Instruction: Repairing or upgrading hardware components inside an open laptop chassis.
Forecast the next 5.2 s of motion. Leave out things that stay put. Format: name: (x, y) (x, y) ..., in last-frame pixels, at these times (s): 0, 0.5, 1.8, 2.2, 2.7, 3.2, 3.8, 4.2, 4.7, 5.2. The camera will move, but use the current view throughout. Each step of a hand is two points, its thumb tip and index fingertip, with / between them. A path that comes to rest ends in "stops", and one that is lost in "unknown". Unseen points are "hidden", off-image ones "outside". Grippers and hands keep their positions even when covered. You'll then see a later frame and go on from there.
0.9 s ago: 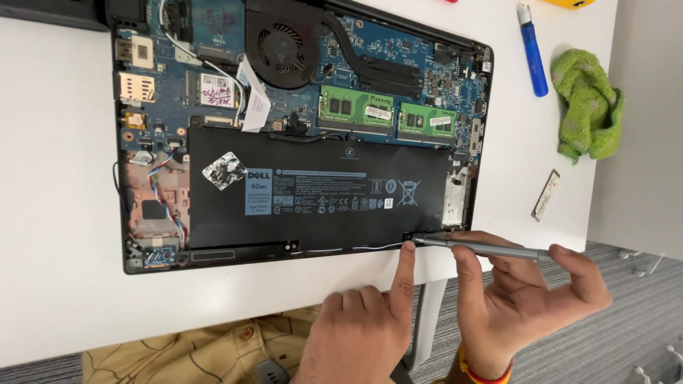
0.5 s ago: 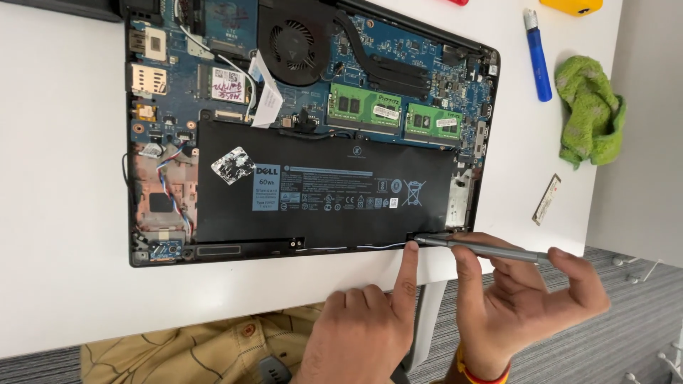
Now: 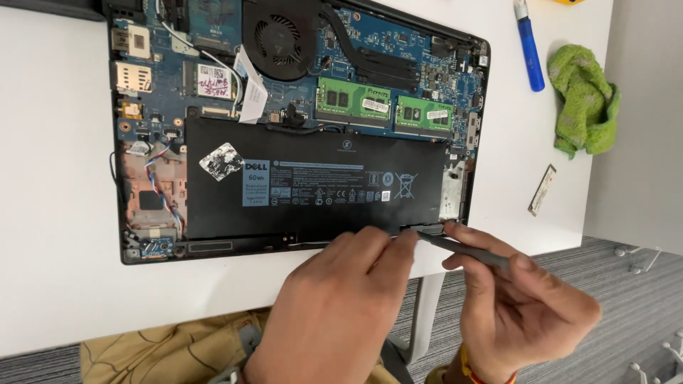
silver precision screwdriver: (473, 253) (486, 243) (465, 236) (457, 245) (452, 242) (466, 246) (456, 253) (455, 250) (454, 246) (462, 254)
left hand: (392, 281)/(402, 234) (440, 247)/(466, 225) (469, 262)/(473, 245) (459, 256)/(470, 239) (457, 252)/(468, 240) (466, 271)/(474, 251) (457, 270)/(468, 248) (458, 259)/(471, 249) (463, 267)/(475, 250) (448, 261)/(462, 240)
right hand: (473, 256)/(528, 242) (468, 255)/(511, 227) (478, 260)/(523, 238) (514, 241)/(502, 219) (499, 252)/(477, 221) (482, 270)/(527, 251) (485, 273)/(520, 244) (495, 263)/(486, 234) (472, 271)/(524, 252) (492, 271)/(522, 248)

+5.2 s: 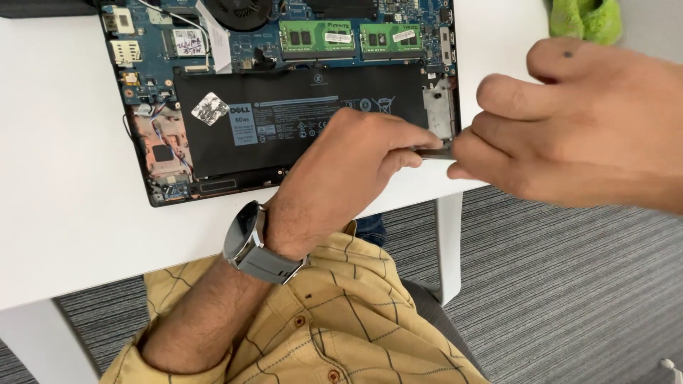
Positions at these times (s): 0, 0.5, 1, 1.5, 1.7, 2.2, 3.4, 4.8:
silver precision screwdriver: (443, 154) (443, 142) (428, 148) (440, 149) (424, 154) (456, 150) (419, 177) hidden
left hand: (426, 159)/(437, 138) (378, 166)/(384, 165) (376, 166)/(376, 173) (384, 165)/(381, 169) (386, 163)/(382, 168) (383, 159)/(383, 151) outside outside
right hand: (479, 167)/(504, 136) (460, 158)/(490, 119) (463, 158)/(507, 137) (478, 136)/(450, 136) (479, 136)/(464, 134) (470, 167)/(517, 152) (425, 173)/(424, 167) unknown

